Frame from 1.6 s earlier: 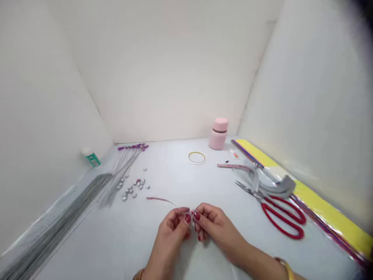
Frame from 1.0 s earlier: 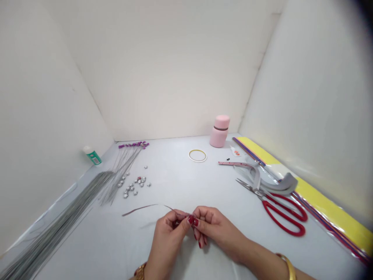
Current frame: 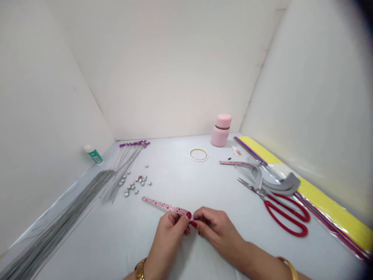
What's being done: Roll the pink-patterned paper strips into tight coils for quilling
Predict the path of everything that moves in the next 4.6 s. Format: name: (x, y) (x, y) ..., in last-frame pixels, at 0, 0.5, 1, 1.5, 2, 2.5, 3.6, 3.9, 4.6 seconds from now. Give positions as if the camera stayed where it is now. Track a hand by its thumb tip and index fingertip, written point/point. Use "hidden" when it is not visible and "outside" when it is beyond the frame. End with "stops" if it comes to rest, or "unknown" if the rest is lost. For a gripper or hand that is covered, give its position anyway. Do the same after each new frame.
pink-patterned paper strip: (170, 208) (172, 209) (177, 205) (178, 204) (182, 201) (184, 200) (185, 200) (184, 201) (180, 200)
left hand: (191, 213)/(191, 227) (196, 215)/(196, 233) (191, 212)/(191, 229) (193, 212)/(194, 223) (200, 225)/(199, 221) (196, 216)/(193, 214) (192, 214)/(191, 208) (190, 214)/(190, 214) (192, 212)/(193, 221)
right hand: (195, 222)/(193, 227) (195, 213)/(196, 227) (195, 213)/(197, 225) (195, 213)/(197, 225) (196, 209)/(199, 222) (196, 214)/(197, 226) (194, 216)/(193, 222) (193, 219)/(193, 224) (191, 211)/(192, 220)

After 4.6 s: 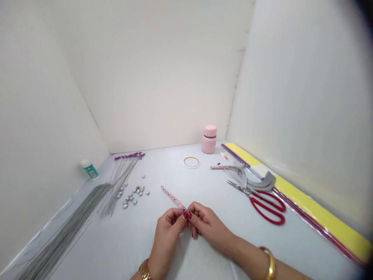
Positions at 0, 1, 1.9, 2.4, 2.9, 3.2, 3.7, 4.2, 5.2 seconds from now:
pink-patterned paper strip: (178, 202) (186, 204) (192, 222) (193, 228) (193, 228) (193, 229) (193, 227) (193, 228) (189, 228)

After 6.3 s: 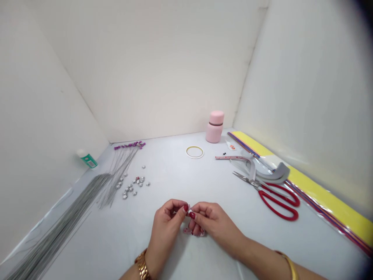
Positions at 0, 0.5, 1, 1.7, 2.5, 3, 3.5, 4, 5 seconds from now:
left hand: (186, 207)/(187, 209) (187, 206)/(186, 209) (187, 211)/(191, 213) (190, 208)/(193, 207) (190, 215)/(197, 207) (189, 208)/(193, 210) (192, 209)/(191, 212) (185, 204)/(186, 202) (187, 206)/(188, 206)
right hand: (189, 212)/(189, 222) (188, 212)/(189, 222) (191, 208)/(191, 220) (192, 205)/(192, 220) (192, 205)/(190, 215) (190, 207)/(191, 216) (191, 208)/(195, 218) (189, 213)/(193, 219) (190, 211)/(192, 218)

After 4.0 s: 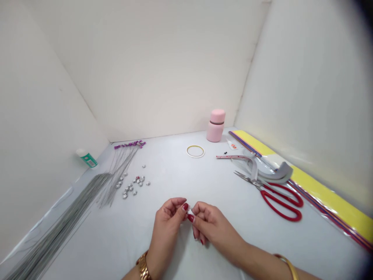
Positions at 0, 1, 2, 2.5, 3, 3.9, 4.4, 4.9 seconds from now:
left hand: (186, 203)/(186, 202) (187, 205)/(189, 206) (187, 213)/(196, 212) (190, 207)/(194, 206) (187, 207)/(192, 211) (190, 209)/(195, 211) (188, 205)/(192, 210) (187, 207)/(191, 210)
right hand: (189, 213)/(193, 220) (191, 211)/(193, 219) (192, 208)/(191, 214) (192, 205)/(191, 214) (191, 209)/(194, 218) (192, 205)/(193, 217) (189, 211)/(191, 218) (189, 210)/(192, 219)

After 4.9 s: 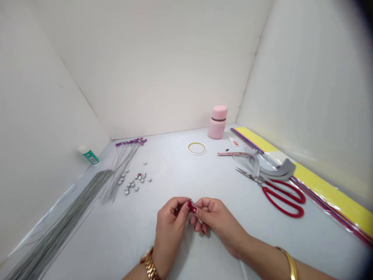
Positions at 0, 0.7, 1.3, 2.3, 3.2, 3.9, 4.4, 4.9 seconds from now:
pink-patterned paper strip: (192, 208) (198, 213) (198, 215) (196, 212) (193, 208) (193, 204) (192, 208) (191, 208)
right hand: (191, 206)/(193, 215) (195, 203)/(192, 209) (193, 203)/(195, 213) (195, 199)/(195, 209) (194, 204)/(195, 214) stops

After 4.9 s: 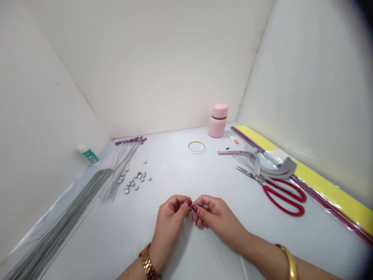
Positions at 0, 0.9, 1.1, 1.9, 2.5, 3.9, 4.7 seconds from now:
left hand: (192, 202)/(192, 205) (192, 202)/(194, 208) (191, 202)/(193, 210) (195, 205)/(198, 210) (195, 204)/(198, 209) (191, 200)/(193, 202) (192, 202)/(192, 202)
right hand: (193, 205)/(194, 214) (194, 204)/(193, 215) (193, 205)/(193, 215) (194, 205)/(195, 218) (193, 204)/(195, 219) (195, 203)/(194, 204) (194, 201)/(198, 205)

